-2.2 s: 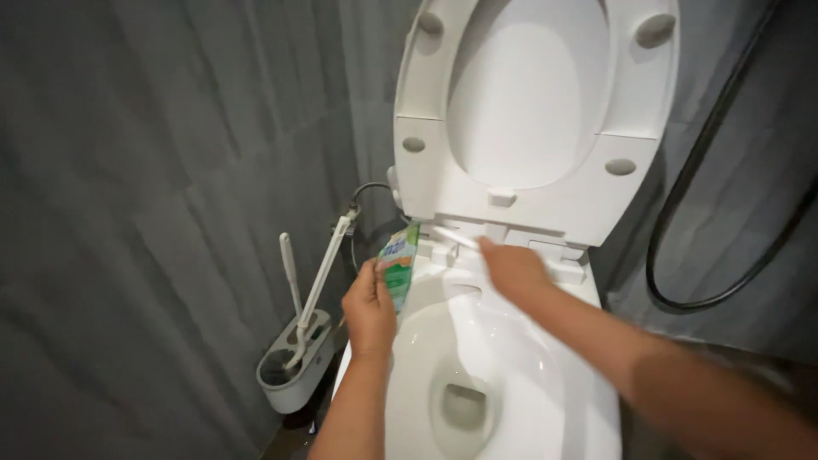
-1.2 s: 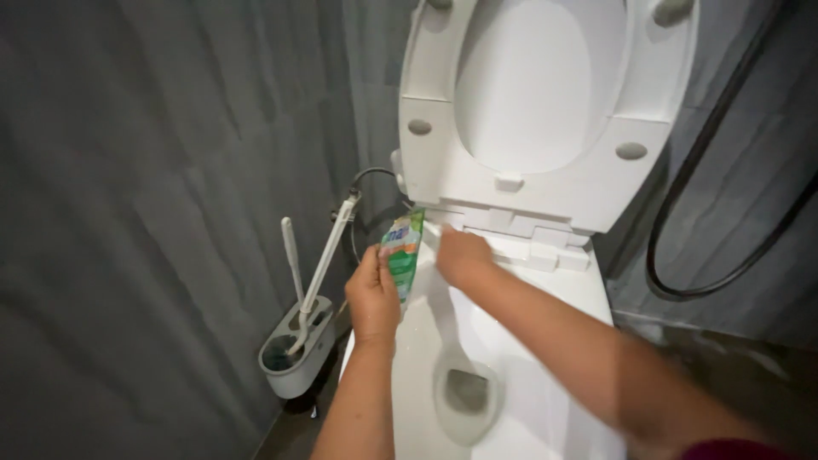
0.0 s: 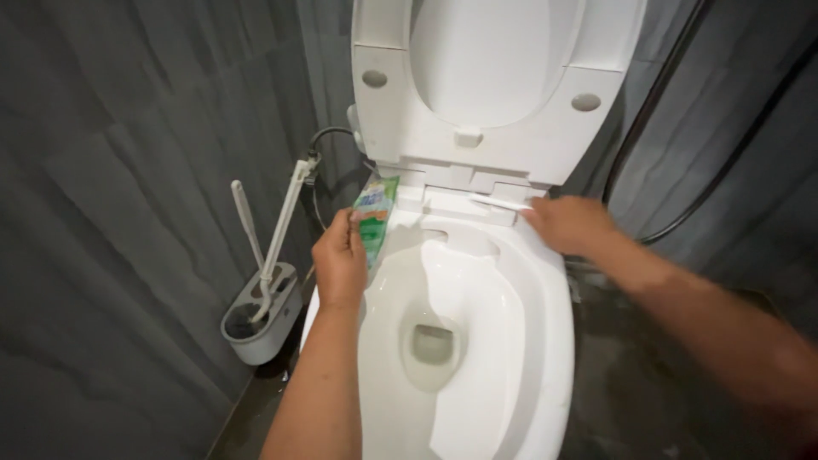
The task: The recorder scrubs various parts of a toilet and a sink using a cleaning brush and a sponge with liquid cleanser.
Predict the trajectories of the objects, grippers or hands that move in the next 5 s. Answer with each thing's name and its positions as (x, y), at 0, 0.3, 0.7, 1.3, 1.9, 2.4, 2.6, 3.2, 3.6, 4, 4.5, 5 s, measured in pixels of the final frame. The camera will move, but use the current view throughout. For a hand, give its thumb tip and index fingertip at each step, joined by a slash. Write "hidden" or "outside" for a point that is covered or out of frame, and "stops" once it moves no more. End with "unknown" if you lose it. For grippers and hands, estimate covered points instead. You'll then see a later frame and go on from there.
small white scrub brush: (504, 203) (516, 205) (502, 216) (499, 207) (527, 209) (462, 214) (449, 212) (480, 215) (462, 227) (493, 232) (564, 236) (555, 230)
right hand: (524, 213)/(537, 213) (536, 215)/(550, 221) (516, 229)/(531, 239) (536, 246)/(542, 241) (551, 221)/(559, 217) (482, 223)/(495, 224) (461, 220)/(469, 224) (496, 245)/(499, 243) (491, 238)/(500, 234) (520, 239)/(525, 238) (585, 243)/(592, 248) (578, 234)/(586, 243)

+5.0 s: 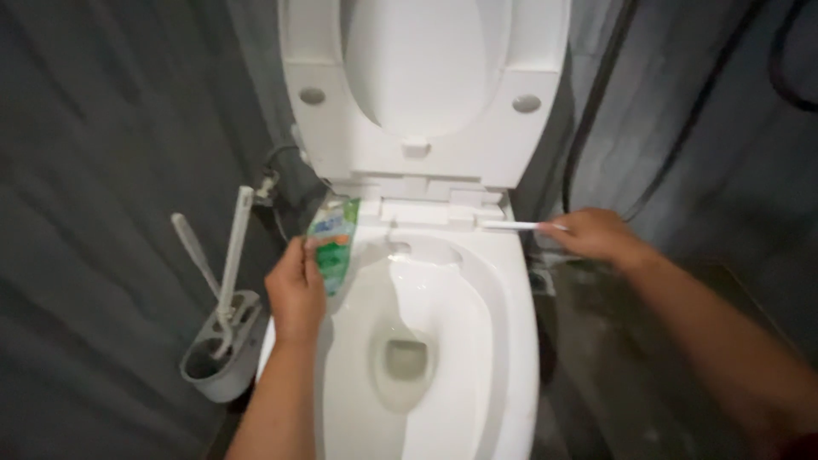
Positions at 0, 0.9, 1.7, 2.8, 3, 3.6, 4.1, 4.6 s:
green Mama Lemon soap pouch: (332, 243) (328, 242) (331, 239) (319, 237) (304, 235) (282, 229) (277, 222) (278, 220)
small white scrub brush: (518, 226) (522, 225) (529, 219) (513, 237) (507, 240) (379, 227) (344, 218) (347, 189)
left hand: (309, 239)/(316, 232) (305, 238)/(313, 246) (311, 235)/(318, 243) (297, 237)/(306, 247) (279, 236)/(292, 235) (267, 237)/(268, 226) stops
right hand: (539, 230)/(549, 236) (542, 225)/(558, 251) (548, 227)/(554, 235) (538, 247)/(548, 250) (526, 244)/(537, 245) (398, 243)/(403, 231) (353, 251)/(369, 240) (363, 226)/(369, 206)

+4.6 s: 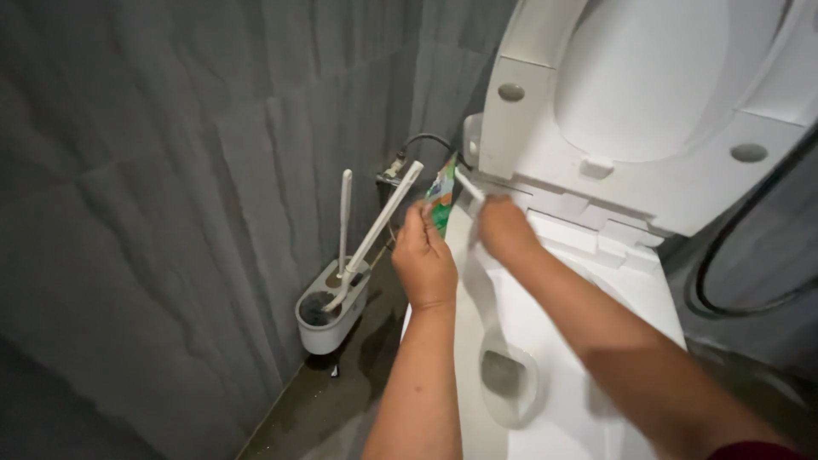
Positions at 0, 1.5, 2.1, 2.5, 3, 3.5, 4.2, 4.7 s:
green Mama Lemon soap pouch: (440, 198) (465, 217) (465, 217) (463, 220) (464, 227) (466, 237) (477, 317) (497, 381)
small white scrub brush: (473, 189) (692, 207) (668, 239) (672, 246) (666, 266) (623, 329) outside outside
left hand: (427, 215)/(423, 202) (448, 217)/(447, 209) (450, 215)/(446, 208) (448, 222)/(446, 209) (448, 221)/(446, 217) (450, 232)/(449, 224) (448, 295)/(448, 319) (467, 362)/(488, 366)
right hand: (480, 228)/(488, 211) (710, 236)/(718, 239) (691, 261)/(709, 264) (708, 261)/(718, 258) (697, 290)/(695, 297) (651, 337)/(664, 338) outside outside

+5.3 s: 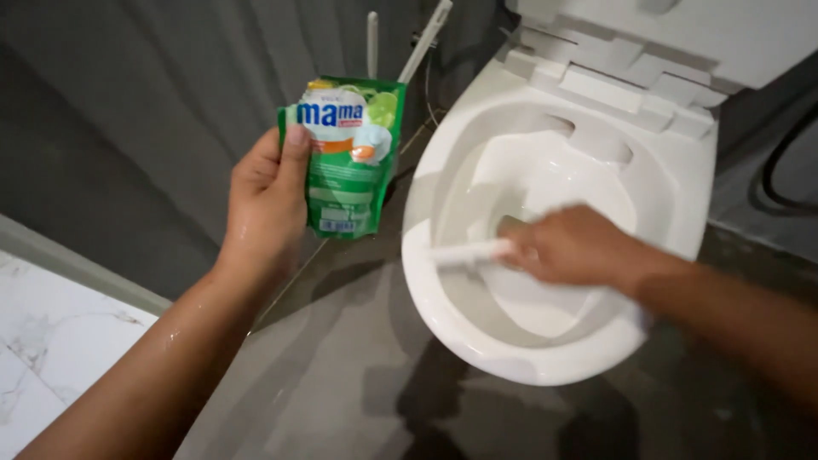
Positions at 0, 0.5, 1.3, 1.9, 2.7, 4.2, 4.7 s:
green Mama Lemon soap pouch: (344, 156) (334, 178) (380, 255) (399, 218) (407, 231) (309, 158) (297, 153)
small white scrub brush: (469, 253) (421, 249) (557, 332) (603, 325) (606, 329) (493, 125) (466, 114)
left hand: (295, 129)/(328, 142) (292, 148)/(326, 157) (361, 233)/(377, 230) (387, 196)/(399, 200) (409, 214)/(414, 200) (304, 126)/(308, 126) (285, 122)/(296, 120)
right hand: (505, 260)/(509, 256) (451, 256)/(461, 246) (584, 332)/(606, 293) (648, 344)/(645, 326) (625, 357)/(621, 333) (510, 141)/(532, 168) (530, 108)/(533, 112)

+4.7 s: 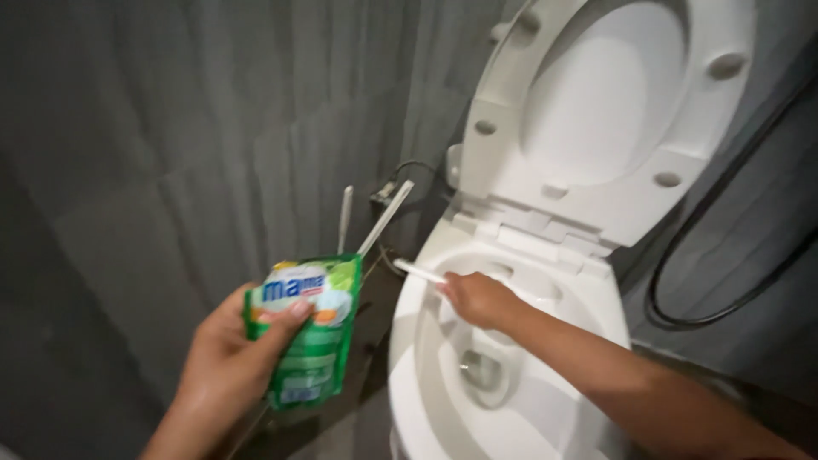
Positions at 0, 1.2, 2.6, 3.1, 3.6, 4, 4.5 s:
green Mama Lemon soap pouch: (307, 327) (349, 267) (543, 364) (550, 358) (532, 338) (478, 263) (494, 226)
small white scrub brush: (423, 272) (660, 140) (579, 259) (596, 335) (602, 301) (732, 50) (696, 11)
left hand: (301, 303)/(307, 299) (346, 252)/(347, 248) (547, 324)/(533, 347) (528, 325)/(552, 321) (528, 298)/(533, 294) (465, 239)/(471, 235) (476, 196)/(482, 190)
right hand: (474, 268)/(477, 269) (670, 160)/(673, 155) (621, 303)/(609, 317) (624, 363)/(618, 349) (631, 332)/(629, 313) (758, 90)/(761, 71) (710, 51)/(709, 40)

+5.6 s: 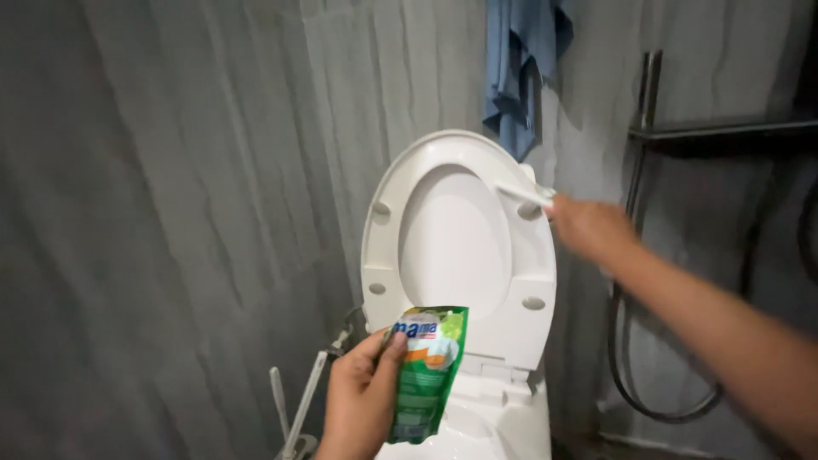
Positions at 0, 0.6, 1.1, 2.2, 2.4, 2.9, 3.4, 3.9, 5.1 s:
green Mama Lemon soap pouch: (424, 371) (419, 296) (420, 283) (455, 294) (464, 294) (469, 299) (430, 299) (385, 305) (377, 330)
small white scrub brush: (525, 194) (550, 173) (524, 214) (580, 225) (568, 243) (569, 269) (577, 275) (544, 249) (482, 246)
left hand: (403, 336)/(418, 330) (394, 278)/(416, 283) (394, 276)/(411, 279) (432, 284)/(447, 289) (437, 283)/(451, 288) (441, 291)/(455, 297) (408, 290)/(423, 295) (366, 297)/(385, 304) (353, 321)/(365, 333)
right hand: (548, 211)/(555, 207) (587, 185)/(598, 185) (555, 209)/(558, 201) (615, 224)/(628, 219) (595, 242)/(607, 235) (597, 269)/(605, 270) (618, 260)/(614, 258) (533, 242)/(546, 241) (487, 262)/(492, 266)

